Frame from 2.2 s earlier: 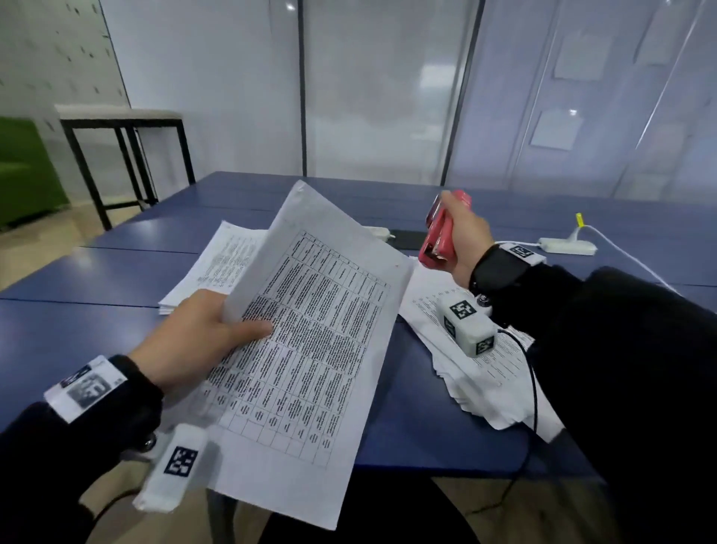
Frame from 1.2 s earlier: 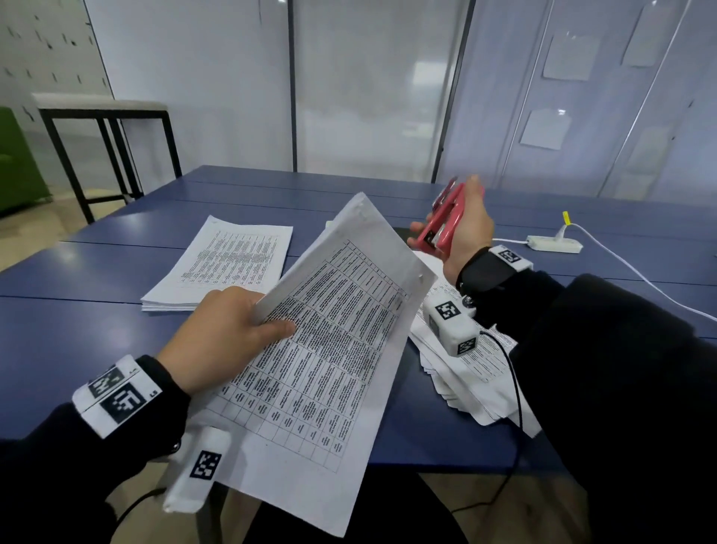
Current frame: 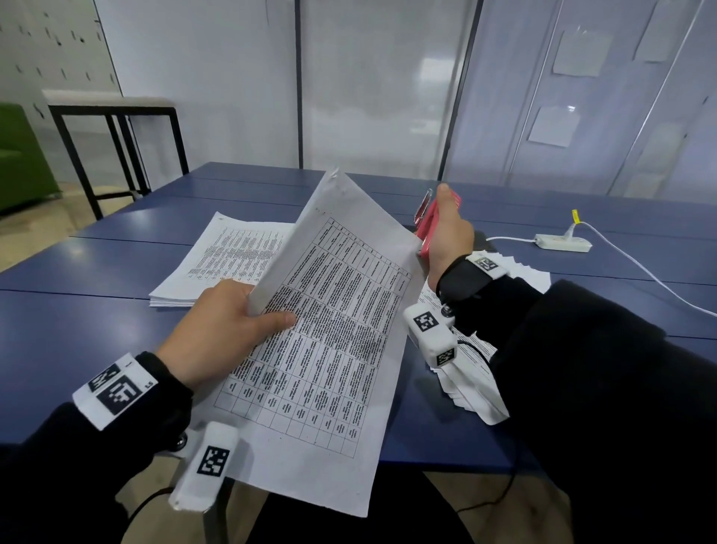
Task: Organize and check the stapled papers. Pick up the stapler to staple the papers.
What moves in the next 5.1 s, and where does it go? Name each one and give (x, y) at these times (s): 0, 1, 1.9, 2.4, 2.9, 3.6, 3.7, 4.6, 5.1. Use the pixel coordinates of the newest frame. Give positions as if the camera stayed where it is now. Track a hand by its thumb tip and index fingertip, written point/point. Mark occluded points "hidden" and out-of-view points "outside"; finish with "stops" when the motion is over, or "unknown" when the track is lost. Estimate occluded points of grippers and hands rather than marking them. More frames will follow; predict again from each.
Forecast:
red stapler: (431, 222) (417, 323) hidden hidden hidden hidden hidden (442, 347) (427, 343)
set of printed sheets: (319, 337) (276, 323) (279, 233) (215, 241) (237, 258) (234, 257) (234, 256) (250, 255) (250, 255)
set of printed sheets: (470, 370) (470, 370) (470, 370) (470, 370) (470, 370) (470, 370) (470, 370) (470, 370) (478, 329)
left hand: (304, 317)/(272, 328) (237, 317)/(245, 309) (234, 286)/(219, 270) (166, 271)/(169, 258) (184, 270)/(171, 273) (166, 285)/(164, 294) (165, 281)/(160, 294) (253, 248)/(252, 245) (403, 342)/(426, 309)
right hand: (439, 187)/(423, 214) (388, 303)/(409, 314) (325, 272)/(317, 267) (254, 281)/(261, 275) (265, 286)/(275, 280) (269, 284)/(280, 282) (268, 282)/(277, 280) (327, 233)/(323, 233) (484, 314)/(525, 312)

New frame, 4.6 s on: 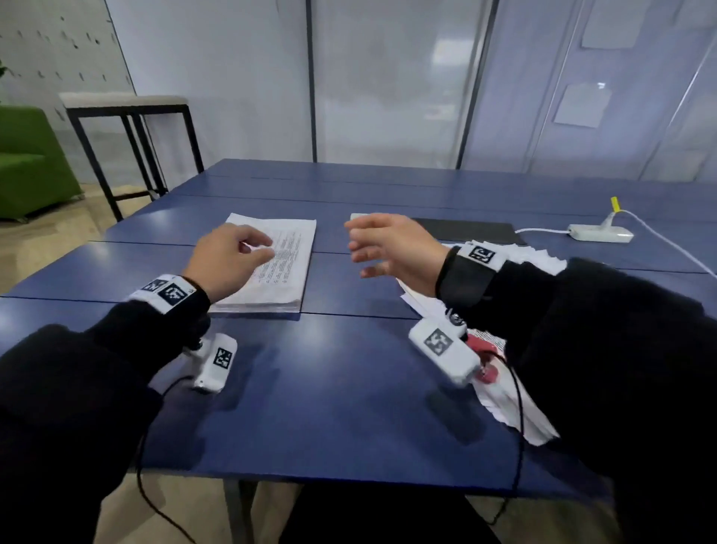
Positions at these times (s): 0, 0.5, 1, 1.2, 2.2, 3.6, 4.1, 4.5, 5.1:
red stapler: (482, 357) (465, 352) (383, 362) (338, 346) (321, 287) (416, 331) (406, 327) (401, 333) (390, 331)
set of printed sheets: (493, 342) (516, 335) (506, 333) (518, 319) (471, 363) (456, 380) (451, 380) stops
left hand: (273, 251)/(271, 248) (435, 349)/(459, 312) (355, 361)/(361, 343) (314, 347)/(317, 332) (299, 303)/(298, 290) (391, 335)/(391, 319) (386, 336)/(380, 322) (378, 337)/(378, 324) (369, 341)/(372, 324)
right hand: (352, 234)/(347, 234) (522, 316)/(568, 314) (526, 302)/(539, 289) (539, 281)/(543, 267) (460, 309)/(461, 309) (438, 371)/(422, 308) (437, 371)/(422, 307) (437, 370)/(422, 307) (429, 356)/(418, 308)

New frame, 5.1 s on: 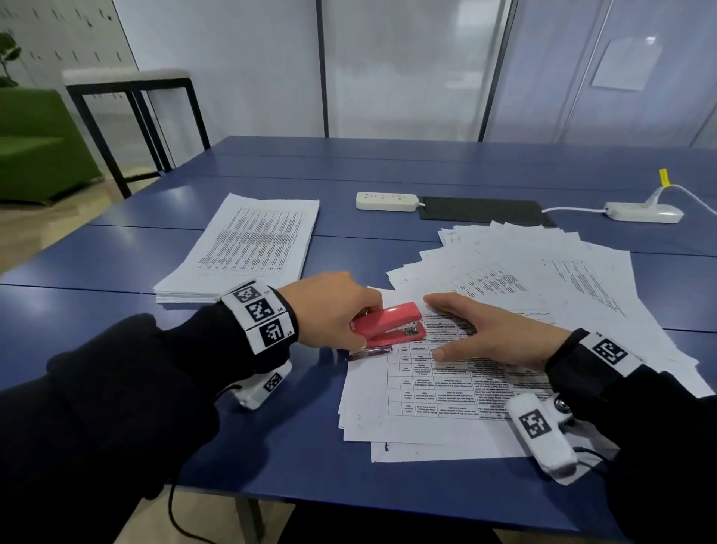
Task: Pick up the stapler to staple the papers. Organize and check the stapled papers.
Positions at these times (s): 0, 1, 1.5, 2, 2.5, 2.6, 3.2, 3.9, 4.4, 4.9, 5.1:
red stapler: (387, 329) (408, 243) (407, 239) (393, 247) hidden hidden hidden hidden (393, 296) (224, 331) (220, 342)
set of printed sheets: (459, 378) (445, 366) (445, 366) (445, 366) (445, 366) (445, 366) (445, 366) (445, 366) (445, 366) (474, 365) (480, 367)
left hand: (366, 337)/(370, 318) (394, 289)/(397, 280) (390, 296)/(394, 290) (354, 261)/(354, 258) unknown
right hand: (433, 357)/(424, 299) (420, 270)/(408, 268) stops

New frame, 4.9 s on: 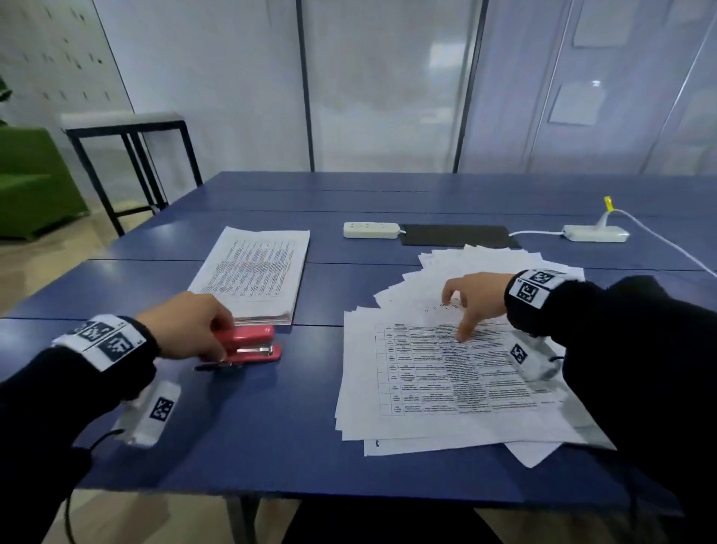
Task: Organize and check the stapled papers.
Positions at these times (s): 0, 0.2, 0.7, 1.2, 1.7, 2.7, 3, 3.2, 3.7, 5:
red stapler: (243, 345) (240, 355) (237, 362) (233, 374) (233, 374) (233, 374) (233, 374) (233, 374) (233, 374) (240, 367)
set of printed sheets: (454, 372) (458, 373) (454, 388) (441, 345) (382, 179) (351, 249) (346, 234) (347, 249) (346, 245) (88, 359)
left hand: (218, 356)/(221, 342) (221, 374)/(231, 346) (330, 368)/(333, 328) (351, 324)/(314, 276) (286, 146)/(290, 135) (308, 175)/(280, 155) (302, 153)/(268, 143) (306, 199)/(284, 179) (303, 225)/(290, 201) (16, 318)/(32, 308)
right hand: (453, 341)/(446, 302) (452, 344)/(460, 319) (459, 356)/(452, 318) (465, 323)/(465, 304) (448, 168)/(449, 164) (395, 181)/(399, 174) (391, 148)/(396, 147) (387, 189)/(391, 186) (383, 205)/(388, 199) (224, 363)/(248, 354)

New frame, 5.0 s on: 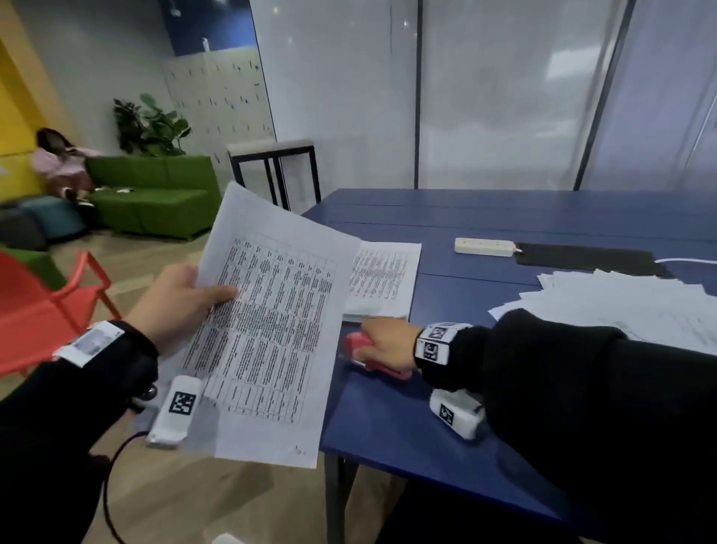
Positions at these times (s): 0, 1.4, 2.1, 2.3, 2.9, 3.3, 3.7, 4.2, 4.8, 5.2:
red stapler: (375, 354) (565, 300) (559, 299) (559, 298) (550, 308) (538, 365) (527, 350) stops
set of printed sheets: (267, 329) (432, 367) (427, 367) (426, 369) (417, 367) (398, 342) (406, 330) (395, 302) (365, 278) (367, 280)
left hand: (232, 291)/(239, 286) (430, 313)/(425, 307) (426, 312)/(423, 305) (426, 314)/(425, 305) (415, 312)/(415, 306) (375, 299)/(382, 292) (375, 305)/(379, 297) (341, 345)/(345, 323) (316, 297)/(326, 285) (319, 296)/(322, 295)
right hand: (354, 351)/(372, 347) (555, 272)/(545, 296) (546, 275)/(548, 299) (544, 274)/(543, 297) (531, 281)/(526, 302) (497, 336)/(513, 349) (481, 293)/(476, 299) (440, 304)/(441, 301) (393, 310)/(399, 294) (397, 309)/(401, 302)

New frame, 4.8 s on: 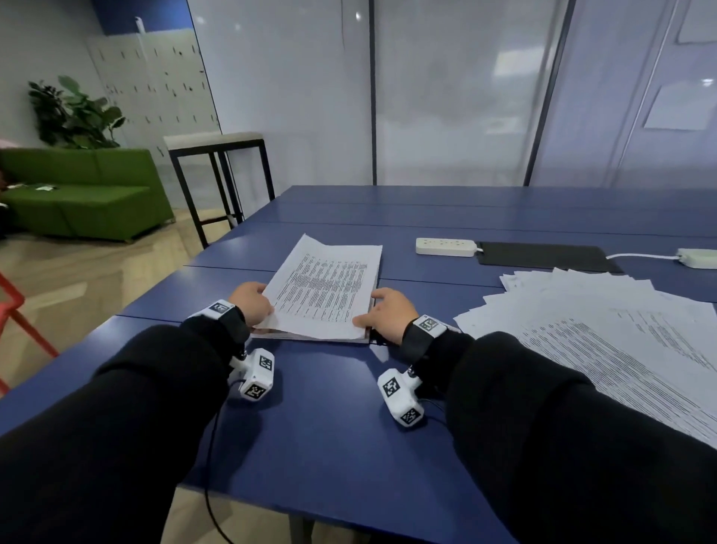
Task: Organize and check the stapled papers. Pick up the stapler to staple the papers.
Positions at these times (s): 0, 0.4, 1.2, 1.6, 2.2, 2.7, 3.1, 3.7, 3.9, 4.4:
red stapler: (503, 381) (503, 381) (503, 381) (503, 381) (503, 381) (461, 395) (452, 329) (492, 351) (512, 366) (521, 383)
set of printed sheets: (322, 288) (323, 290) (324, 289) (325, 289) (338, 290) stops
set of printed sheets: (594, 361) (594, 361) (594, 361) (594, 361) (594, 361) (619, 410) (621, 455) (581, 442) (586, 443) (575, 441)
left hand: (266, 312)/(278, 297) (270, 311)/(273, 309) (269, 309)/(264, 318) (271, 304)/(259, 309) (458, 345)/(468, 314) (421, 392)/(424, 375) (401, 330)/(398, 318) (454, 356)/(449, 337) (474, 370)/(469, 353) (469, 375)/(469, 365)
right hand: (353, 324)/(359, 305) (358, 322)/(362, 312) (360, 319)/(371, 317) (361, 315)/(369, 317) (563, 293)/(572, 302) (594, 376)/(604, 356) (551, 376)/(540, 364) (520, 431)/(483, 356) (536, 419)/(511, 332) (538, 423)/(503, 340)

